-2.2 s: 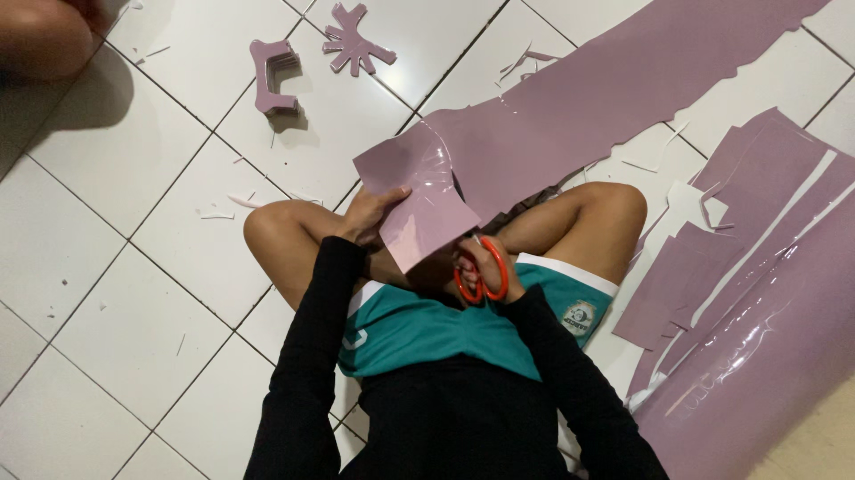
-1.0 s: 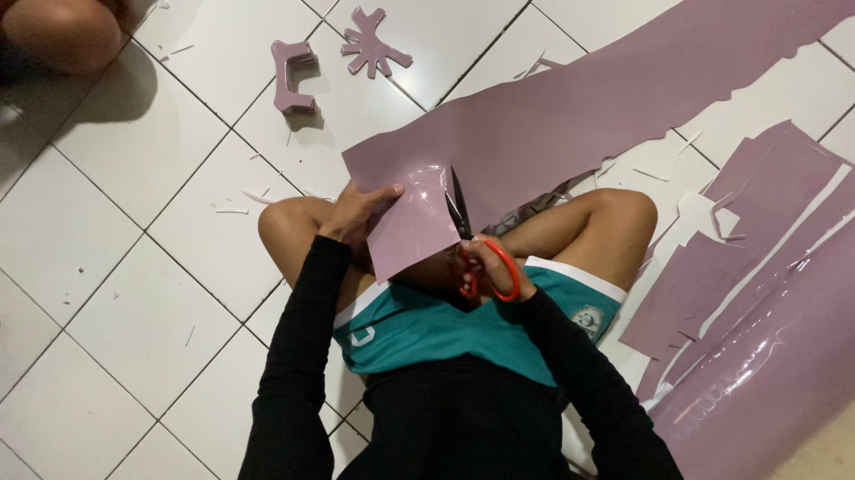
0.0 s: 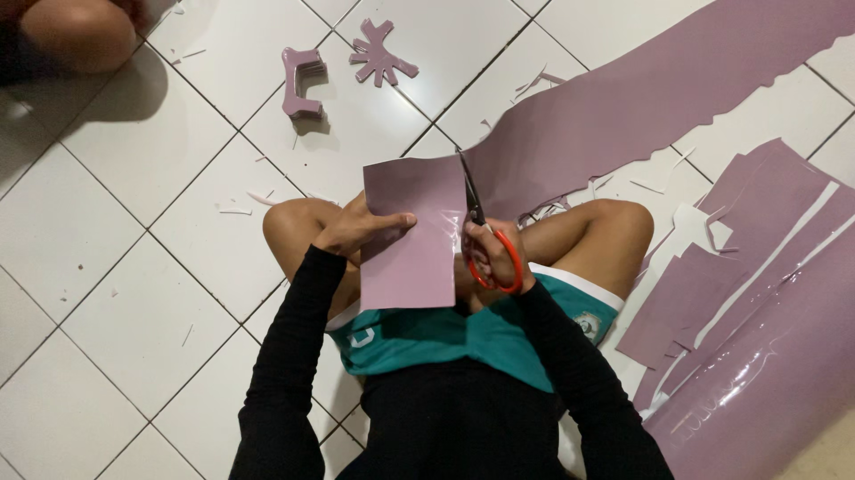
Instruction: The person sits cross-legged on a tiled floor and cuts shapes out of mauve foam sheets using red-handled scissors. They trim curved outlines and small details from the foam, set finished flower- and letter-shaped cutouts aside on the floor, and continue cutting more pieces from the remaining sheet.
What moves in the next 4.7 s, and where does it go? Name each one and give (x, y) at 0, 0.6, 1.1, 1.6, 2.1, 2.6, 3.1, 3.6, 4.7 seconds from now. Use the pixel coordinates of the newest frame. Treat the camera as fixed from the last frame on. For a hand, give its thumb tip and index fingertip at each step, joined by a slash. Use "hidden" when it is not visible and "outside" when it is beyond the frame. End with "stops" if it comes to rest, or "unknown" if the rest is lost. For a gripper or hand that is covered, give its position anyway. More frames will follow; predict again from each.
red-handled scissors: (480, 224) (575, 206) (507, 253) (527, 241) (514, 245) (508, 247) (516, 245) (506, 255) (513, 244)
small mauve foam piece: (413, 231) (446, 159) (454, 113) (501, 117) (524, 145) (513, 98) (509, 144) (503, 162) (512, 201)
long mauve foam strip: (655, 96) (684, 98) stops
left hand: (412, 220)/(410, 190) (416, 159)/(427, 169) (439, 157)/(444, 157) (443, 165)/(445, 149) (460, 174)/(464, 153) (446, 167)/(435, 142) (441, 167)/(446, 122) (469, 198)/(457, 126) (470, 227)/(469, 166)
right hand: (473, 224)/(475, 247) (559, 199)/(551, 194) (505, 260)/(485, 256) (520, 244)/(502, 227) (501, 254)/(496, 252) (499, 253)/(483, 250) (506, 250)/(493, 258) (492, 253)/(484, 264) (497, 254)/(496, 253)

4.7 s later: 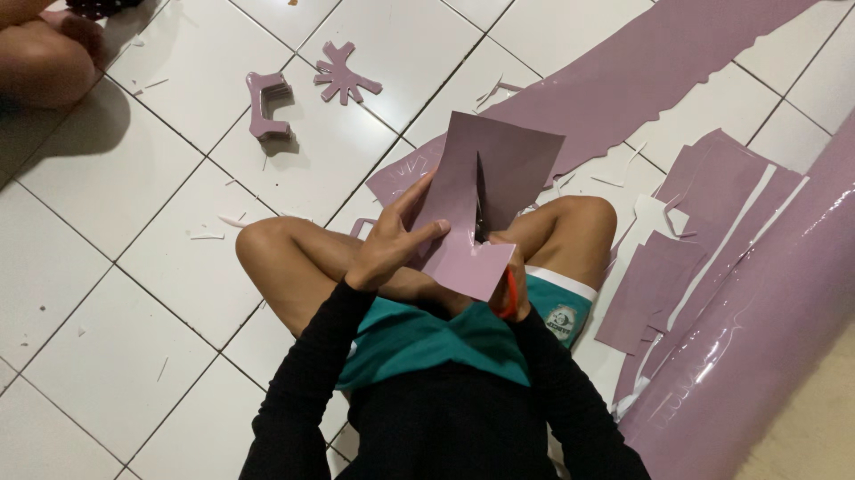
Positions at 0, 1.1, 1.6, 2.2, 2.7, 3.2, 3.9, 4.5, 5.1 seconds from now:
small mauve foam piece: (484, 200) (441, 216) (450, 130) (463, 136) (465, 138) (489, 159) (471, 158) (460, 164) (451, 186)
left hand: (446, 228)/(440, 170) (438, 196)/(439, 179) (427, 169)/(426, 150) (434, 174)/(434, 154) (436, 176)/(435, 157) (453, 194)/(452, 171) (444, 183)/(444, 156) (445, 198)/(438, 173) (437, 191)/(438, 160)
right hand: (474, 254)/(474, 253) (463, 263)/(466, 242) (479, 243)/(482, 227) (475, 251)/(458, 243) (471, 253)/(466, 266) (479, 245)/(458, 241) (485, 246)/(463, 255) (485, 247)/(468, 259) (481, 258)/(474, 273)

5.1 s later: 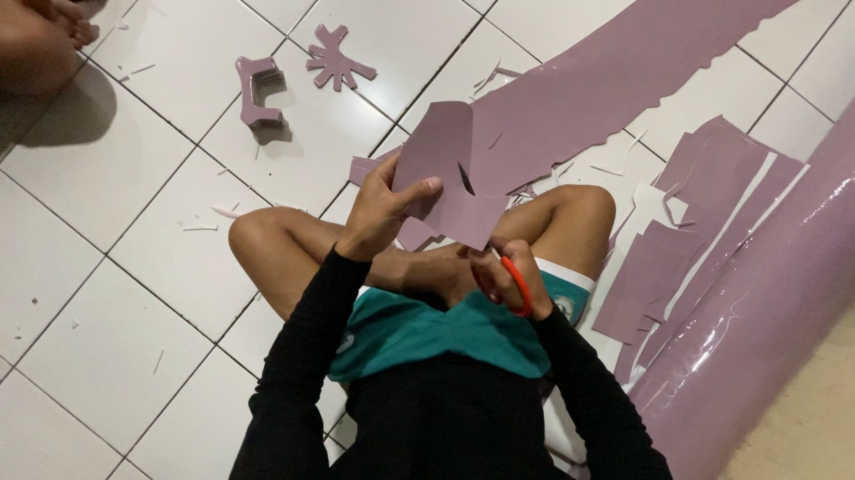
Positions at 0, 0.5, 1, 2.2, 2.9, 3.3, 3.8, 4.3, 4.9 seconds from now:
red-handled scissors: (492, 243) (494, 234) (488, 233) (483, 227) (494, 225) (466, 243) (469, 235) (473, 238) (486, 234)
small mauve foam piece: (448, 176) (463, 188) (458, 200) (396, 152) (402, 147) (403, 121) (431, 119) (439, 123) (459, 153)
left hand: (433, 182)/(434, 149) (453, 195)/(449, 165) (451, 184)/(436, 126) (436, 166)/(432, 165) (435, 181)/(423, 168) (413, 165)/(404, 137) (443, 177)/(429, 135) (446, 178)/(433, 139) (465, 204)/(455, 163)
right hand: (478, 249)/(472, 264) (484, 241)/(479, 262) (481, 250)/(470, 260) (474, 229)/(458, 219) (479, 229)/(476, 241) (458, 248)/(445, 249) (458, 239)/(446, 230) (456, 240)/(457, 249) (466, 238)/(475, 258)

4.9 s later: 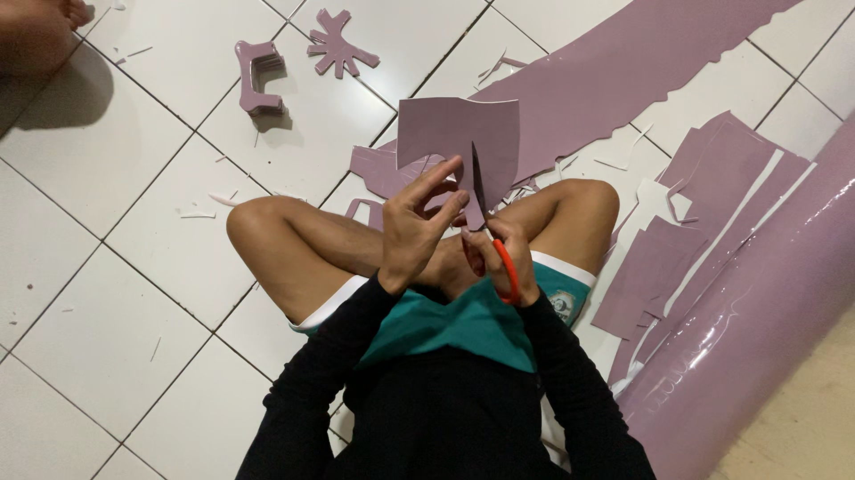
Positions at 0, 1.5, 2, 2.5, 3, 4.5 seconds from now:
red-handled scissors: (488, 228) (493, 210) (495, 210) (531, 190) (471, 225) (478, 219)
small mauve foam piece: (462, 144) (466, 180) (465, 185) (457, 166) (416, 83) (457, 144)
left hand: (467, 197)/(458, 155) (445, 196)/(429, 184) (450, 199)/(435, 187) (442, 178)/(429, 164) (417, 136)/(402, 100) (444, 175)/(440, 158)
right hand: (467, 231)/(476, 252) (492, 217)/(488, 238) (495, 214)/(482, 237) (493, 189)/(508, 178) (461, 228)/(453, 222) (463, 221)/(448, 214)

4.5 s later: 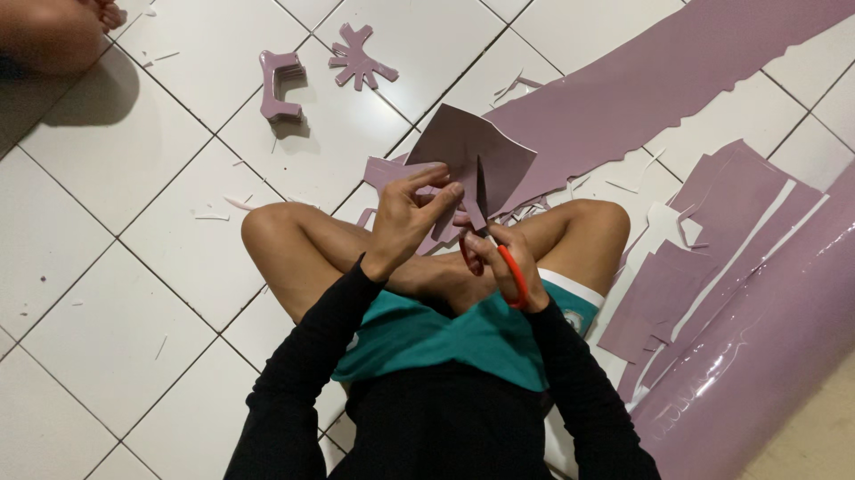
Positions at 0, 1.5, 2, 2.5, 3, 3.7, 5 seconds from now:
red-handled scissors: (488, 235) (491, 222) (492, 222) (540, 207) (533, 217) (478, 242) (491, 240)
small mauve foam piece: (470, 160) (458, 188) (466, 191) (459, 207) (476, 169) (458, 128) (475, 165)
left hand: (457, 190)/(453, 173) (433, 205)/(416, 197) (451, 219)/(436, 215) (432, 202)/(426, 177) (452, 188)/(438, 167) (440, 172)/(431, 124) (457, 195)/(452, 165)
right hand: (473, 236)/(458, 229) (486, 230)/(461, 231) (490, 225)/(468, 242) (524, 213)/(516, 207) (497, 205)/(510, 200) (470, 249)/(458, 234) (474, 242)/(476, 257)

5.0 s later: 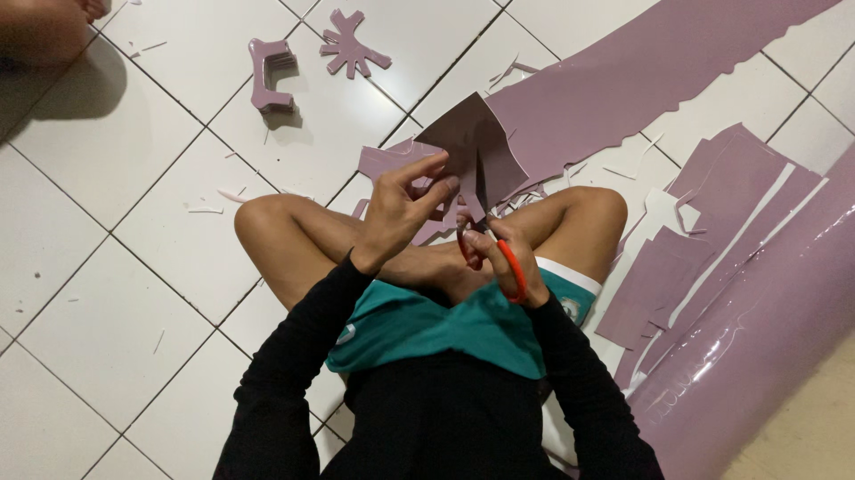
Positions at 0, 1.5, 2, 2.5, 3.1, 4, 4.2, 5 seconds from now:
red-handled scissors: (488, 229) (496, 224) (492, 221) (535, 193) (483, 219) (521, 179) (483, 186) (464, 202)
small mauve foam piece: (470, 153) (468, 183) (471, 185) (449, 181) (422, 158) (470, 136) (439, 97) (447, 94)
left hand: (452, 184)/(447, 154) (446, 197)/(444, 178) (451, 202)/(447, 185) (428, 188)/(434, 171) (435, 175)/(433, 193) (457, 183)/(448, 150) (428, 142)/(416, 109) (432, 147)/(419, 108)
right hand: (470, 232)/(472, 247) (488, 230)/(462, 230) (490, 226)/(472, 240) (493, 198)/(507, 183) (478, 222)/(459, 218) (478, 177)/(495, 168) (473, 197)/(477, 181) (449, 205)/(442, 199)

